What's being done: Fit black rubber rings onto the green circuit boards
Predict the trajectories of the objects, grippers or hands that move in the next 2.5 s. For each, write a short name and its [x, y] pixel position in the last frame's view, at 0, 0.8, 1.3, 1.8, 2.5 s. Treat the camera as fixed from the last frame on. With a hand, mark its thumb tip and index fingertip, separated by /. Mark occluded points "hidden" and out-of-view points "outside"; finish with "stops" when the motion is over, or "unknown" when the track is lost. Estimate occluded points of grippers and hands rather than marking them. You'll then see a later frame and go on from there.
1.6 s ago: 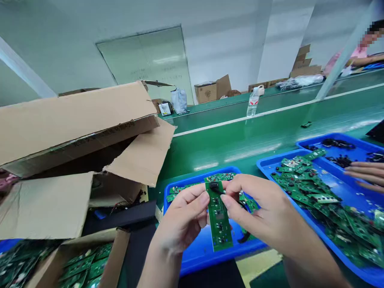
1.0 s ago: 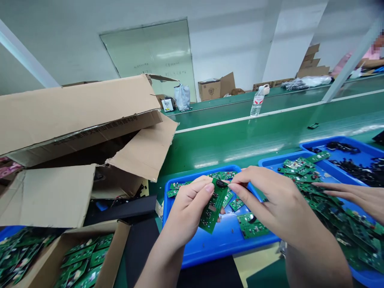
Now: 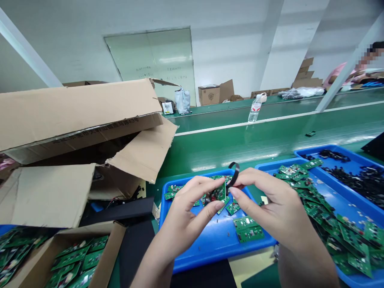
green circuit board: [216, 194] [207, 187] [212, 190] [215, 191] [212, 182]
black rubber strip: [235, 172] [233, 212] [232, 224] [233, 224] [227, 204]
left hand: [222, 205]/[230, 181] [211, 192]/[215, 177] [213, 193]/[216, 178] [220, 200]/[221, 175] [216, 189]/[215, 167]
right hand: [235, 189]/[231, 196] [235, 182]/[231, 194] [219, 196]/[224, 200] [219, 195]/[222, 200] [226, 181]/[225, 183]

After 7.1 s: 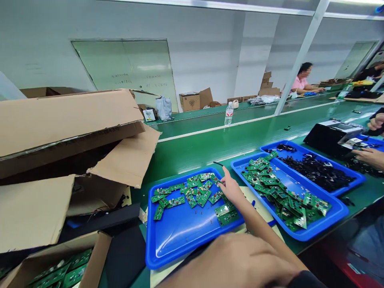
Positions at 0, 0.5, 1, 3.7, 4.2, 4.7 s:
green circuit board: [220, 185] [199, 176] [190, 172] hidden hidden [178, 184]
black rubber strip: [218, 164] [203, 153] [200, 141] [165, 155] [158, 177] [213, 144]
left hand: outside/[301, 275] [197, 178]/[189, 166] [180, 174]/[178, 167] unknown
right hand: [219, 185]/[221, 168] [209, 180]/[211, 156] [203, 168]/[209, 144] [177, 183]/[168, 155] [185, 193]/[164, 180] [224, 162]/[218, 148]

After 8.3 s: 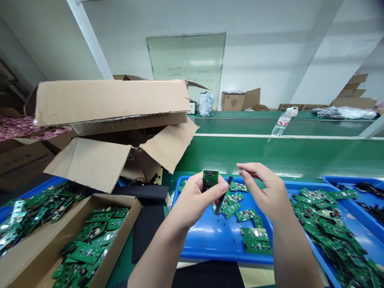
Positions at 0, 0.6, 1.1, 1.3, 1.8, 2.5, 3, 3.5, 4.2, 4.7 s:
green circuit board: [210, 182] [218, 189] [224, 198] [224, 200] [224, 201] [222, 193] [228, 200] [224, 194] [230, 186] [226, 178]
black rubber strip: [223, 196] [242, 179] hidden hidden hidden hidden hidden [233, 164] [248, 174] [246, 191]
left hand: [231, 183]/[221, 195] [224, 180]/[231, 176] [232, 189]/[244, 186] [232, 187]/[244, 184] [231, 185]/[244, 190] [227, 176]/[227, 196] [234, 188]/[229, 215] [230, 179]/[242, 187] [237, 195]/[244, 179] [229, 185]/[233, 166]
right hand: [243, 175]/[234, 170] [250, 176]/[246, 177] [238, 189]/[236, 197] [238, 189]/[236, 196] [237, 188]/[234, 195] [239, 186]/[231, 182] [246, 184]/[236, 185] [255, 179]/[260, 158] [246, 185]/[243, 190] [253, 186]/[244, 183]

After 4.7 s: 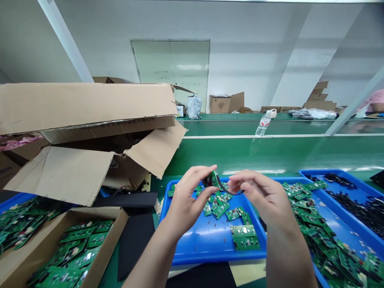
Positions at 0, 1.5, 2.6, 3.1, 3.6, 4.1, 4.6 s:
green circuit board: [212, 181] [214, 183] [214, 179] [220, 186] [220, 201] [221, 193] [221, 193]
black rubber strip: [231, 191] [223, 185] [225, 190] [230, 187] [231, 185] [231, 183] [235, 187]
left hand: [216, 187]/[219, 168] [222, 195]/[220, 176] [218, 186]/[217, 171] [222, 197]/[225, 178] [222, 200]/[229, 208] [228, 208]/[230, 190] [227, 205]/[233, 185]
right hand: [237, 186]/[229, 184] [221, 191]/[223, 185] [222, 188]/[222, 197] [229, 182]/[228, 191] [233, 180]/[227, 180] [243, 185]/[240, 170] [236, 193]/[232, 198]

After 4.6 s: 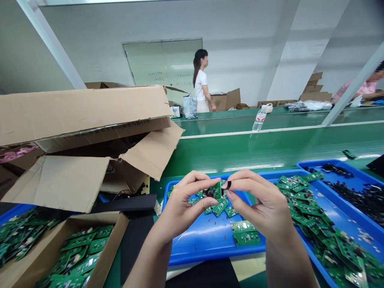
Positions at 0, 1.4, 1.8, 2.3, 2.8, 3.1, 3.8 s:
green circuit board: [214, 191] [211, 185] [212, 188] [218, 193] [216, 183] stops
left hand: [220, 203]/[225, 183] [209, 188]/[216, 172] [217, 197]/[218, 178] [220, 189]/[224, 177] [218, 184]/[216, 163] [219, 186]/[217, 167] [212, 183]/[217, 170]
right hand: [229, 191]/[224, 196] [220, 194]/[225, 203] [216, 194]/[223, 202] [219, 185]/[220, 186] [221, 179]/[216, 176] [222, 178]/[214, 176] [217, 182]/[215, 188]

